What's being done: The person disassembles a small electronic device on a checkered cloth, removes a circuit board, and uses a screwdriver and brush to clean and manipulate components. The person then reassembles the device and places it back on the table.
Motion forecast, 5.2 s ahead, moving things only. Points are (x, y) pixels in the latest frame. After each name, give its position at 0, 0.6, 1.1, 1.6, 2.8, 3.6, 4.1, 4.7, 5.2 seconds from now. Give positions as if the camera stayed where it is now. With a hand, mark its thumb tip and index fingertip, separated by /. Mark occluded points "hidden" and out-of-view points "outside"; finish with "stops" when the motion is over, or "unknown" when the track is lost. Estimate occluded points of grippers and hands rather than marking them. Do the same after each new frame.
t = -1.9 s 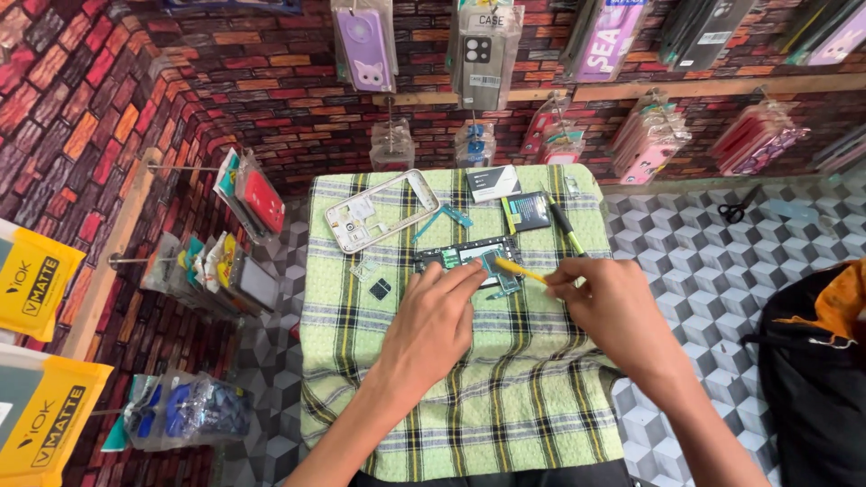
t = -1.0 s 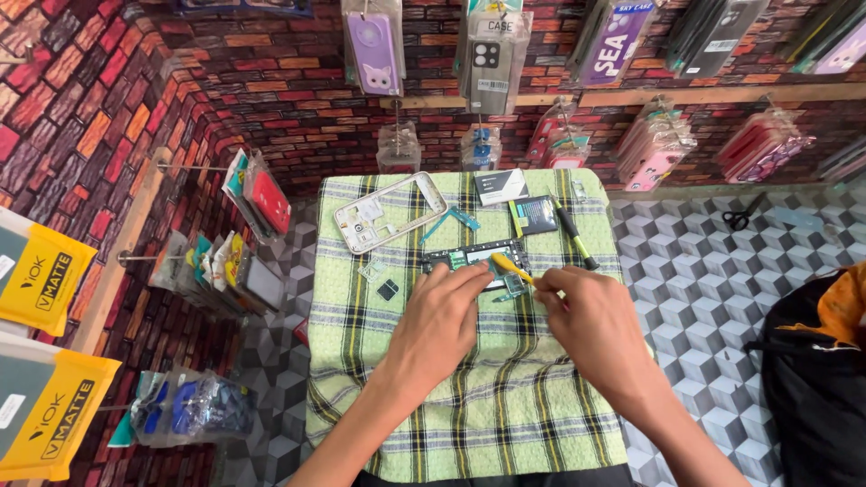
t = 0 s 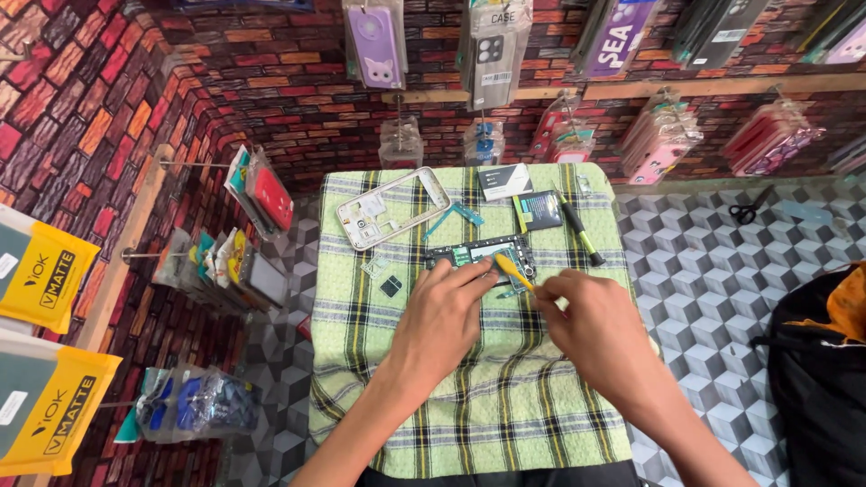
yellow and pink toothbrush: (526, 283) (545, 289) (538, 291) (536, 298) (534, 280) (528, 287) (538, 290) (549, 294) (551, 285)
right hand: (542, 303)/(541, 297) (563, 313)/(562, 307) (550, 313)/(551, 301) (565, 306)/(555, 297) (550, 302)/(554, 295) (542, 309)/(543, 302) (547, 307)/(550, 299) (567, 295)/(561, 287) (571, 287)/(562, 278)

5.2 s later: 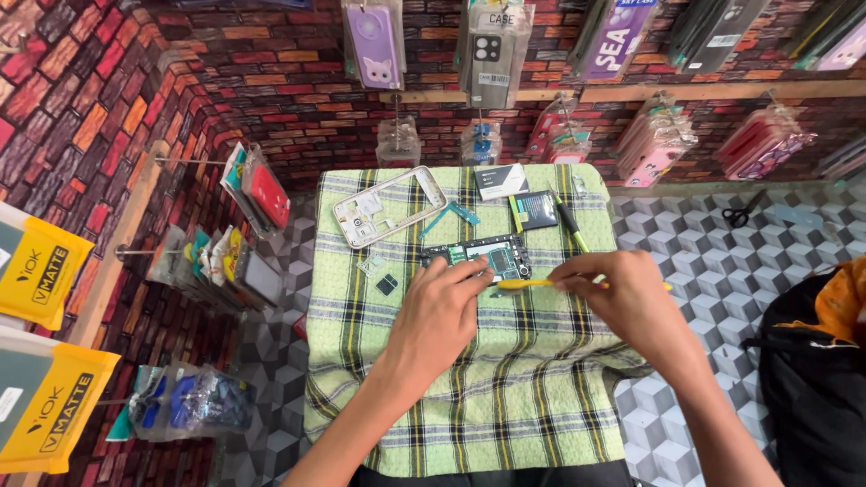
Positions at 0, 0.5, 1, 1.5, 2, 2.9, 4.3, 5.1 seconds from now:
yellow and pink toothbrush: (545, 283) (534, 286) (544, 286) (527, 287) (511, 269) (524, 273) (503, 268) (577, 228)
left hand: (469, 291)/(487, 275) (468, 289)/(487, 273) (468, 290)/(485, 273) (466, 292)/(486, 276) (469, 293)/(487, 273) (464, 296)/(484, 275) (499, 304)/(500, 279) (477, 280)/(483, 255)
right hand: (565, 285)/(556, 277) (561, 285)/(548, 277) (561, 301)/(558, 291) (540, 306)/(546, 298) (525, 289)/(522, 277) (531, 292)/(535, 286) (526, 276)/(516, 263) (601, 242)/(594, 225)

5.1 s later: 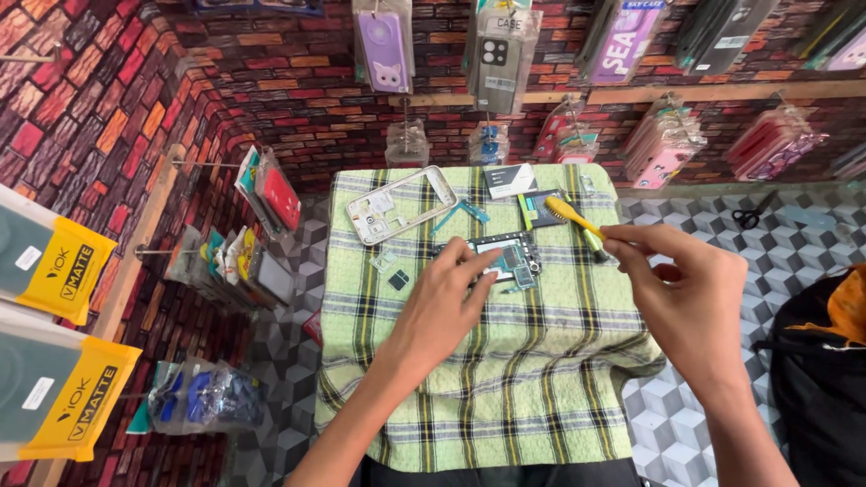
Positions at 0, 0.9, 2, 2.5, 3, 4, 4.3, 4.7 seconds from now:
yellow and pink toothbrush: (591, 229) (577, 243) (525, 261) (529, 260) (546, 276) (499, 285) (505, 274) (503, 272)
teal main circuit board: (511, 265) (498, 270) (498, 273) (500, 271) (496, 272) (487, 260) (492, 261) (500, 266)
left hand: (490, 281)/(496, 256) (449, 277)/(480, 265) (450, 289)/(483, 274) (451, 292)/(481, 274) (448, 289)/(481, 272) (440, 311)/(477, 280) stops
right hand: (616, 243)/(608, 226) (600, 261)/(595, 246) (537, 277)/(536, 267) (540, 274)/(539, 265) (564, 295)/(557, 285) (520, 297)/(510, 288) (535, 279)/(520, 269) (528, 280)/(514, 269)

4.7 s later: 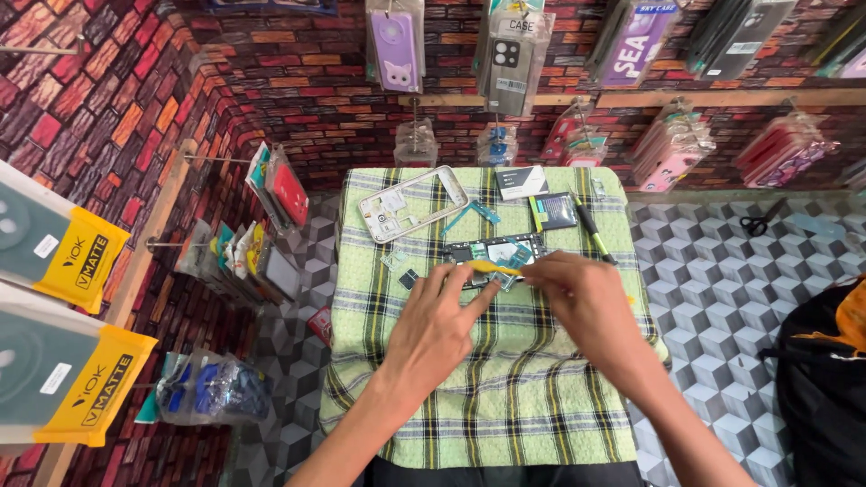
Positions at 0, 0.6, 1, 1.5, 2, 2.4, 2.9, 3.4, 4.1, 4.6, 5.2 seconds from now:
yellow and pink toothbrush: (514, 272) (544, 278) (534, 288) (543, 272) (543, 275) (603, 250) (613, 207) (612, 219) (609, 238) stops
black phone chassis: (494, 254) (494, 254) (494, 254) (494, 254) (494, 254) (494, 254) (499, 265) (497, 268) (485, 270) (493, 273) (515, 269)
left hand: (451, 311)/(492, 281) (452, 306)/(488, 275) (448, 302)/(467, 256) (451, 302)/(468, 252) (451, 299)/(466, 252) (455, 302)/(470, 261) (506, 305)/(493, 252) (511, 291)/(497, 235) (474, 303)/(462, 222) (464, 275)/(487, 230) (486, 330)/(473, 235)
right hand: (539, 281)/(524, 270) (568, 287)/(558, 276) (567, 295)/(549, 286) (572, 281)/(551, 268) (575, 282)/(555, 268) (620, 270)/(611, 254) (619, 217)/(632, 196) (592, 243)/(593, 222) (545, 264)/(540, 236) (533, 270)/(531, 242) (523, 281)/(523, 280)

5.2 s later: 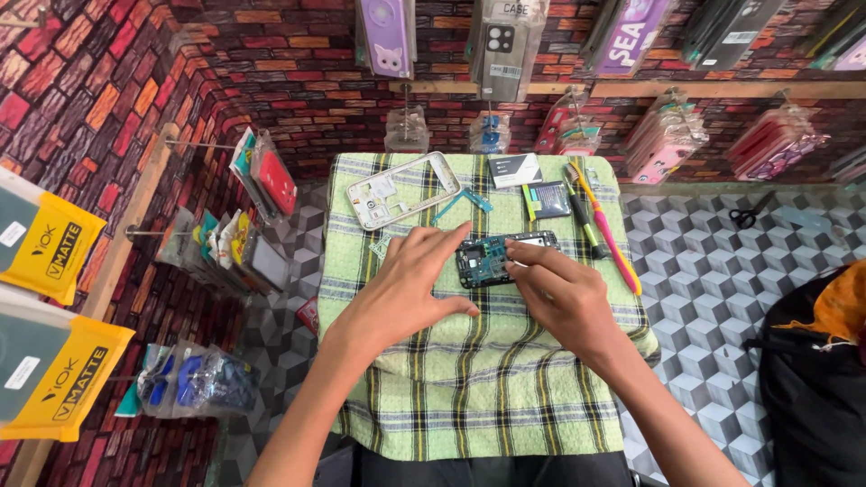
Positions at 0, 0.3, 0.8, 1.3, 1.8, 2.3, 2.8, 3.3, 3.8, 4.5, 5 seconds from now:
left hand: (476, 320)/(464, 224) (477, 302)/(467, 217) (473, 298)/(466, 227) (467, 287)/(469, 243) (468, 272)/(472, 246) (464, 273)/(467, 251) (480, 264)/(489, 223) (460, 322)/(461, 231) (446, 273)/(468, 258) (438, 284)/(471, 274) (451, 288)/(484, 261)
right hand: (514, 271)/(513, 269) (514, 272)/(516, 267) (504, 246)/(498, 227) (507, 270)/(502, 254) (507, 294)/(500, 279) (503, 291)/(498, 270) (511, 258)/(504, 239) (525, 293)/(497, 266) (522, 298)/(494, 271) (543, 283)/(509, 266) (574, 272)/(555, 254)

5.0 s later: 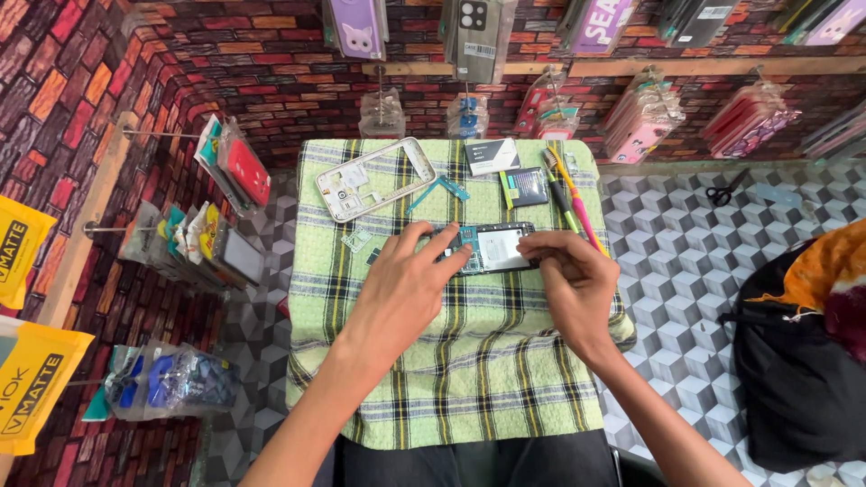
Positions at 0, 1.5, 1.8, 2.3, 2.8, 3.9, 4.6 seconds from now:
yellow and pink toothbrush: (580, 210) (580, 210) (574, 204) (570, 210) (569, 210) (557, 229) (545, 264)
black phone chassis: (487, 248) (472, 237) stops
teal main circuit board: (464, 249) (446, 241) (450, 241) (449, 242) (450, 238) (453, 247) (453, 247)
blue L-shaped strip: (441, 183) (441, 183) (441, 183) (441, 183) (441, 183) (463, 202) (469, 228)
left hand: (426, 279)/(459, 250) (440, 264)/(432, 217) (451, 269)/(444, 223) (448, 267)/(447, 229) (450, 259)/(458, 243) (422, 226)/(445, 202) (438, 255)/(462, 233)
right hand: (549, 259)/(530, 241) (576, 212)/(587, 200) (576, 214)/(581, 203) (576, 215)/(579, 207) (573, 215)/(577, 207) (564, 238)/(564, 221) (552, 278)/(552, 265)

